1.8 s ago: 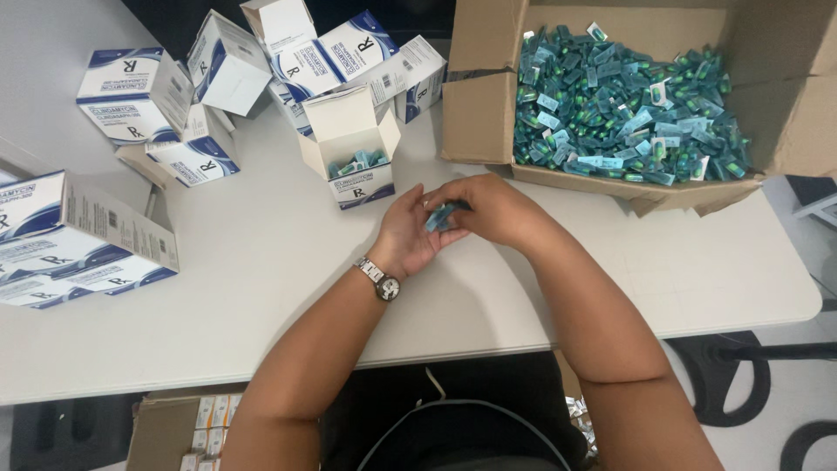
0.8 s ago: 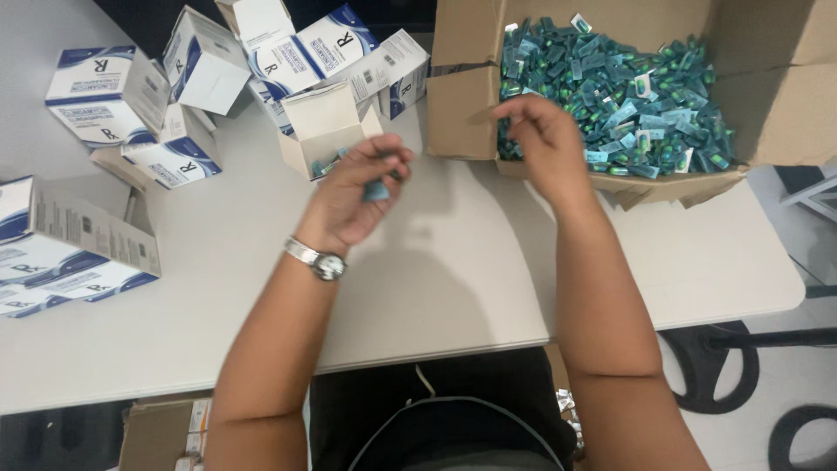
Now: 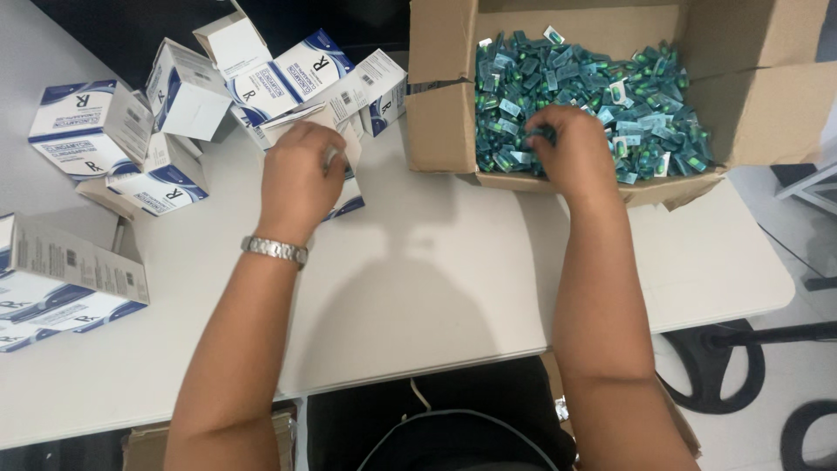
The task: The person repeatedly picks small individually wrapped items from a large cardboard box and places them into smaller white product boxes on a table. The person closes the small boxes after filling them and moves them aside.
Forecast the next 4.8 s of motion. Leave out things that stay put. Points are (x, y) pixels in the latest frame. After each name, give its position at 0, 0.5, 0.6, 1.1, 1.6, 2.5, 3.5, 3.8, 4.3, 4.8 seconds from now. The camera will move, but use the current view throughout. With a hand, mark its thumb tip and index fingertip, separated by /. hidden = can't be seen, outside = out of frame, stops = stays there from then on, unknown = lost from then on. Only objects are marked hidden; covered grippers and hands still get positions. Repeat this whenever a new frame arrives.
bunch of teal wrapped capsules: (541, 133) (431, 210) (426, 227) (425, 227) (422, 228) hidden hidden hidden hidden hidden
bunch of teal wrapped capsules: hidden hidden hidden hidden hidden (534, 133) (424, 227) (425, 236) (415, 228) hidden
left hand: (337, 160)/(338, 151) (404, 198)/(447, 209) (400, 198)/(441, 205) (397, 199)/(442, 209) (413, 211)/(437, 201) (347, 159)/(339, 143) (399, 200)/(440, 205) (394, 196)/(446, 203) (411, 210)/(428, 204) (310, 138)/(320, 131)
right hand: (527, 140)/(529, 122) (430, 216)/(422, 203) (424, 220)/(418, 212) (431, 201)/(424, 200) (446, 176)/(435, 166) (519, 141)/(522, 127) (434, 206)/(422, 200) (452, 190)/(442, 181) (443, 169)/(440, 144) (501, 153)/(522, 107)

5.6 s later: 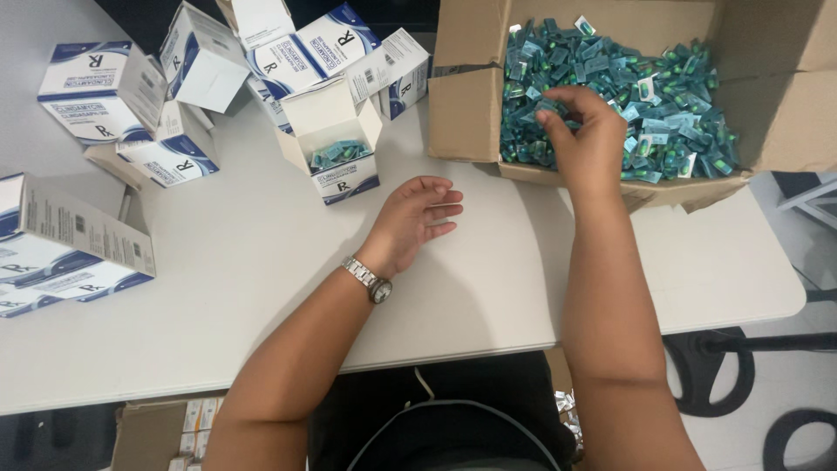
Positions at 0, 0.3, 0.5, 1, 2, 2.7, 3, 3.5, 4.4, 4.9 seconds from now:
white and blue Rx box: (339, 165) (339, 165) (339, 165) (339, 165) (339, 165) (295, 151) (286, 174) stops
white and blue Rx box: (314, 52) (314, 52) (314, 52) (314, 52) (314, 52) (305, 63) (296, 86) stops
bunch of teal wrapped capsules: (556, 113) (470, 177) (438, 208) (432, 210) (339, 95) hidden hidden hidden hidden hidden
bunch of teal wrapped capsules: hidden hidden hidden hidden hidden (557, 121) (556, 117) (445, 194) (428, 218) (422, 217)
left hand: (440, 189)/(447, 187) (412, 174)/(455, 182) (416, 176)/(453, 189) (420, 182)/(453, 182) (352, 108)/(357, 96) (331, 172)/(314, 157) (415, 174)/(409, 170) (410, 182)/(450, 195) (410, 187)/(448, 198) (417, 195)/(439, 196)
right hand: (539, 116)/(548, 96) (468, 169)/(465, 153) (443, 193)/(433, 184) (467, 173)/(461, 162) (561, 113)/(559, 99) (547, 137)/(551, 110) (536, 124)/(547, 98) (442, 205)/(433, 181) (442, 186)/(430, 181) (442, 198)/(424, 176)

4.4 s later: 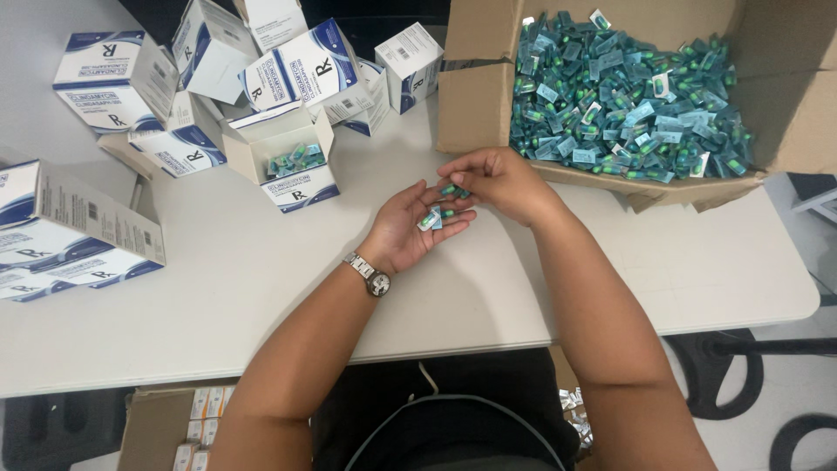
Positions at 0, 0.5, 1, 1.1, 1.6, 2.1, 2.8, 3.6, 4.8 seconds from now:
bunch of teal wrapped capsules: hidden hidden hidden hidden hidden (571, 121) (450, 188) (443, 208) (429, 205)
left hand: (422, 181)/(459, 192) (428, 189)/(450, 189) (303, 123)/(304, 117) (285, 122)/(286, 113) (303, 140)/(311, 130) (325, 145)/(325, 132) (421, 177)/(456, 194) (428, 182)/(454, 192) (415, 176)/(438, 184)
right hand: (454, 179)/(443, 175) (454, 192)/(437, 170) (569, 97)/(575, 94) (562, 108)/(573, 97) (541, 158)/(543, 126) (557, 128)/(560, 110) (458, 194)/(452, 182) (473, 193)/(463, 188) (442, 191)/(448, 169)

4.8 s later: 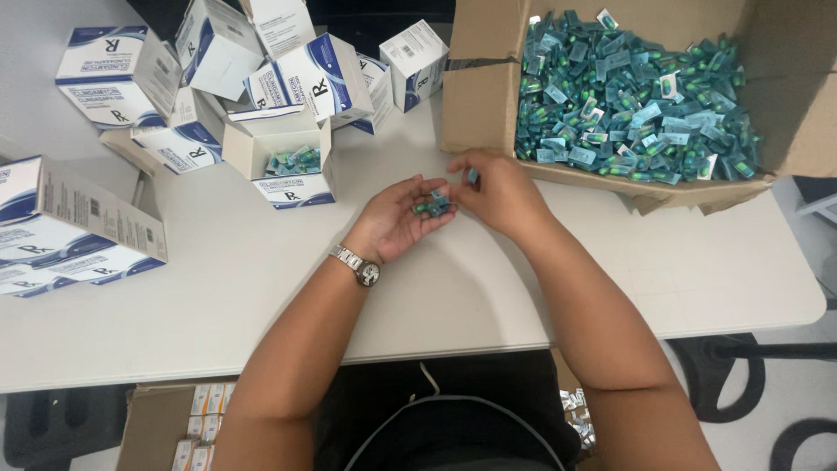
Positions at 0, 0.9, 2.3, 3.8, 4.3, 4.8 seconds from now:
bunch of teal wrapped capsules: hidden hidden hidden (567, 131) (463, 197) (443, 213)
left hand: (419, 176)/(442, 185) (305, 132)/(312, 117) (420, 171)/(459, 187) (351, 157)/(348, 130) (429, 177)/(472, 201) (426, 182)/(463, 195)
right hand: (447, 192)/(453, 169) (552, 153)/(562, 120) (468, 177)/(450, 167) (557, 144)/(561, 122) (469, 207)/(459, 188) (464, 195)/(460, 185)

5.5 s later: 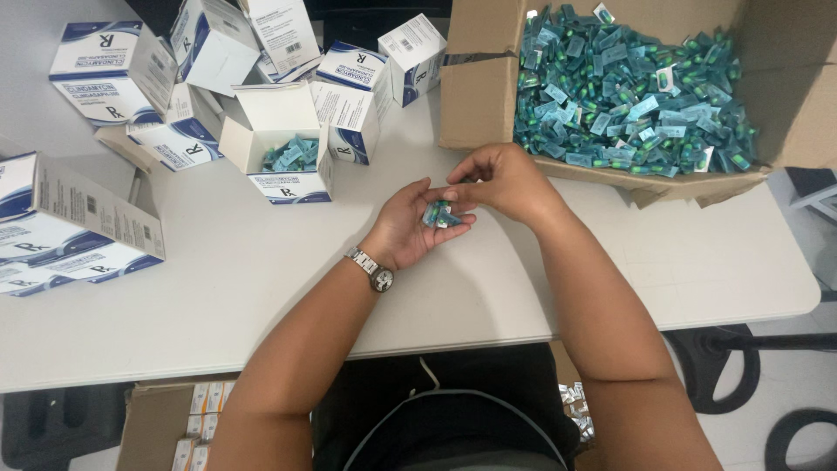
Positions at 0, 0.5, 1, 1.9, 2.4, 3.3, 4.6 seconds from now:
bunch of teal wrapped capsules: (441, 215) (444, 210) (402, 180) hidden hidden hidden hidden
bunch of teal wrapped capsules: hidden hidden hidden (564, 129) (477, 177) (409, 169) hidden
left hand: (424, 180)/(460, 195) (432, 190)/(460, 185) (397, 169)/(413, 150) (318, 143)/(308, 108) (440, 180)/(481, 196) (380, 158)/(414, 138) (329, 167)/(298, 130)
right hand: (454, 194)/(455, 182) (481, 165)/(475, 152) (584, 95)/(591, 88) (551, 140)/(556, 120) (481, 177)/(477, 166) (453, 301)/(447, 283) (554, 146)/(557, 122)

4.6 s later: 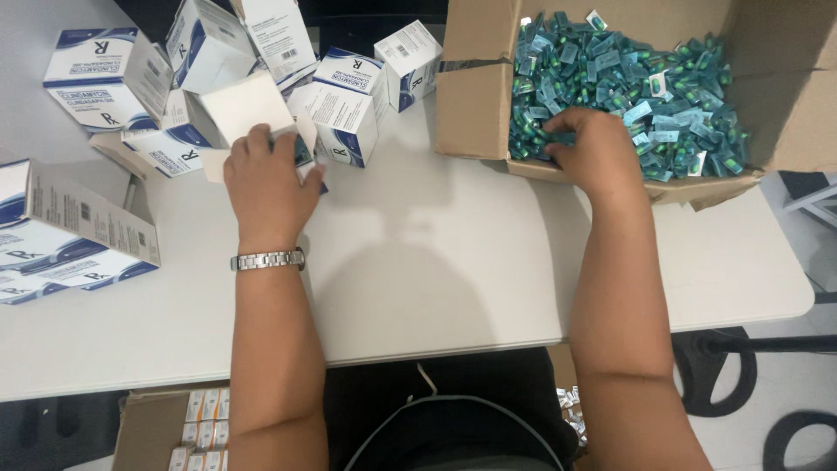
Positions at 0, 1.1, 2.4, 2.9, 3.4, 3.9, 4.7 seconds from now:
white and blue Rx box: (272, 157) (259, 165) (259, 165) (259, 165) (262, 161) (406, 188) (400, 192)
bunch of teal wrapped capsules: hidden (442, 213) (347, 155) hidden hidden hidden hidden
left hand: (323, 171)/(291, 134) (423, 185)/(459, 188) (341, 150)/(343, 134) (275, 142)/(263, 114) (211, 147)/(209, 127) (378, 164)/(373, 144) (367, 167)/(385, 149)
right hand: (548, 150)/(550, 126) (554, 134)/(562, 108) (472, 164)/(475, 158) (451, 174)/(455, 165) (436, 186)/(437, 178) (443, 197)/(446, 166) (420, 196)/(415, 164)

